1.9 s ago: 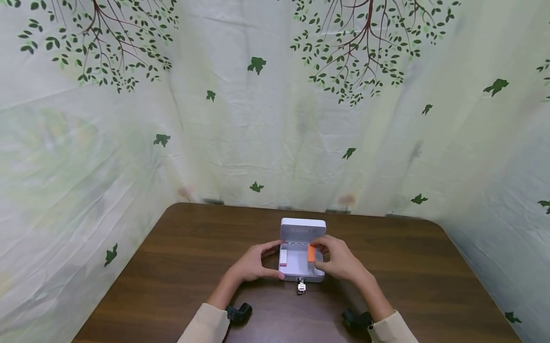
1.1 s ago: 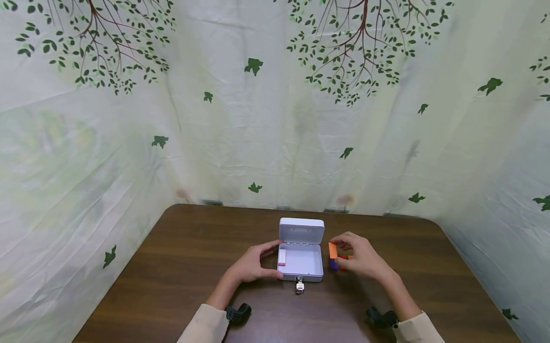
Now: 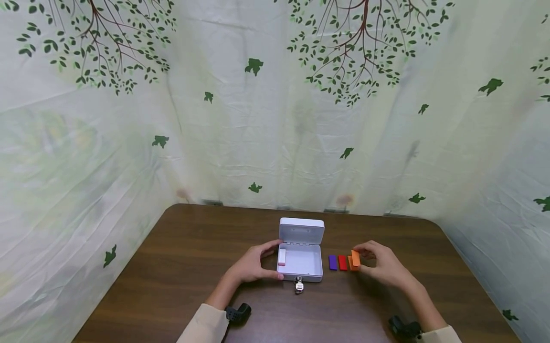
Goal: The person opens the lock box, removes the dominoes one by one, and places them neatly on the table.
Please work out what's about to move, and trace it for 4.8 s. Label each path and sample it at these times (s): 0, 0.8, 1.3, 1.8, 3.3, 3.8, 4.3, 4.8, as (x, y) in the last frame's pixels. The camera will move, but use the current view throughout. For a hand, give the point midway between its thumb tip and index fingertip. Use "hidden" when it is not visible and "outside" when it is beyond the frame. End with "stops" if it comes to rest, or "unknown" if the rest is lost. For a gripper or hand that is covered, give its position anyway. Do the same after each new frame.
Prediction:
right hand: (347, 259) (354, 262) (356, 263) (355, 263) (351, 254) (337, 254) (322, 254) (308, 254)

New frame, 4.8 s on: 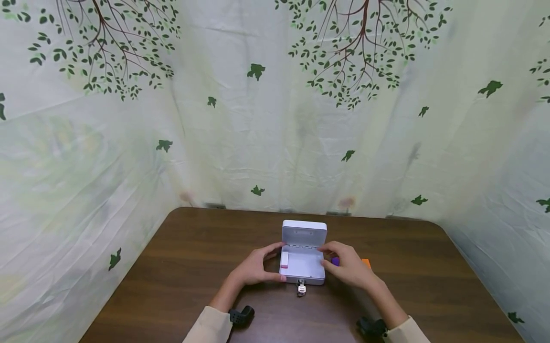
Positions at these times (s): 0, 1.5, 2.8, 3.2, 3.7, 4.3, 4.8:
white domino: (284, 258) (284, 258) (284, 258) (285, 259) (286, 259) (290, 259) (297, 258)
right hand: (311, 256) (289, 256) (277, 263) (278, 263) (278, 259) (281, 259) (288, 259)

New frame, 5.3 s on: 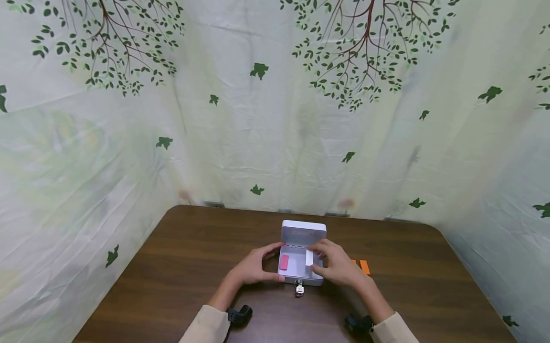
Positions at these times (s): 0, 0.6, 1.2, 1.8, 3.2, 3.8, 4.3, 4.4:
white domino: (309, 257) (322, 254) (333, 254) (346, 256) (371, 263) (375, 266) stops
right hand: (300, 258) (313, 254) (324, 255) (336, 256) (362, 261) (364, 265) stops

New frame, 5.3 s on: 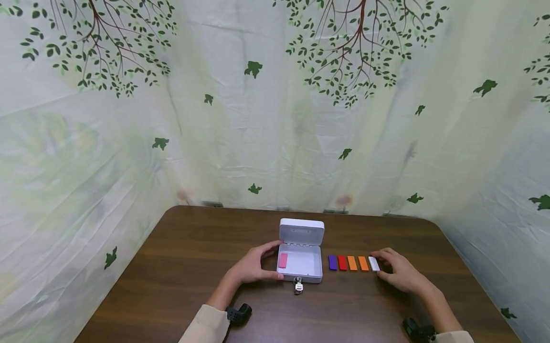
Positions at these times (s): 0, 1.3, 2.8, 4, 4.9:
right hand: (364, 263) (346, 252) (310, 248) (285, 253) (277, 259)

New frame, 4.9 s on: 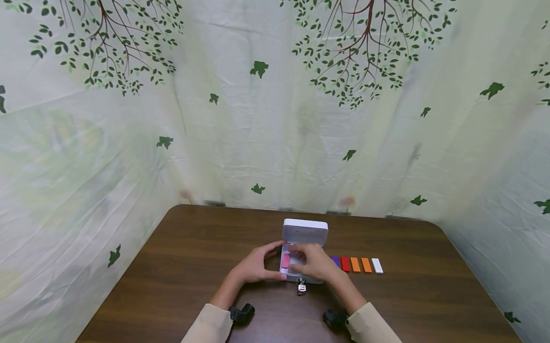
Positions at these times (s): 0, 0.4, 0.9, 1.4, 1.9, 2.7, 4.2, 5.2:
pink domino: (285, 261) (285, 261) (288, 260) (290, 261) (295, 260) (308, 258) (358, 253) (379, 258)
right hand: (280, 259) (280, 263) (281, 264) (283, 264) (289, 263) (300, 259) (349, 255) (369, 258)

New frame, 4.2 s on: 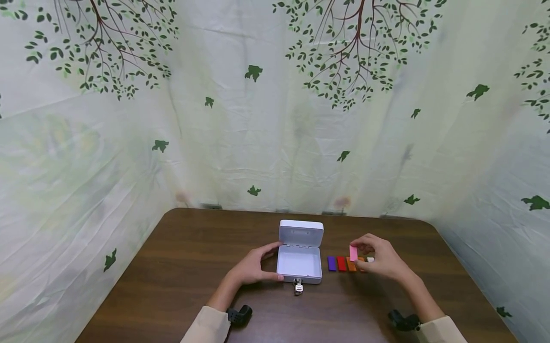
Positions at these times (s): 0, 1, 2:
pink domino: (353, 252) (374, 257) (381, 264)
right hand: (344, 254) (364, 257) (371, 265)

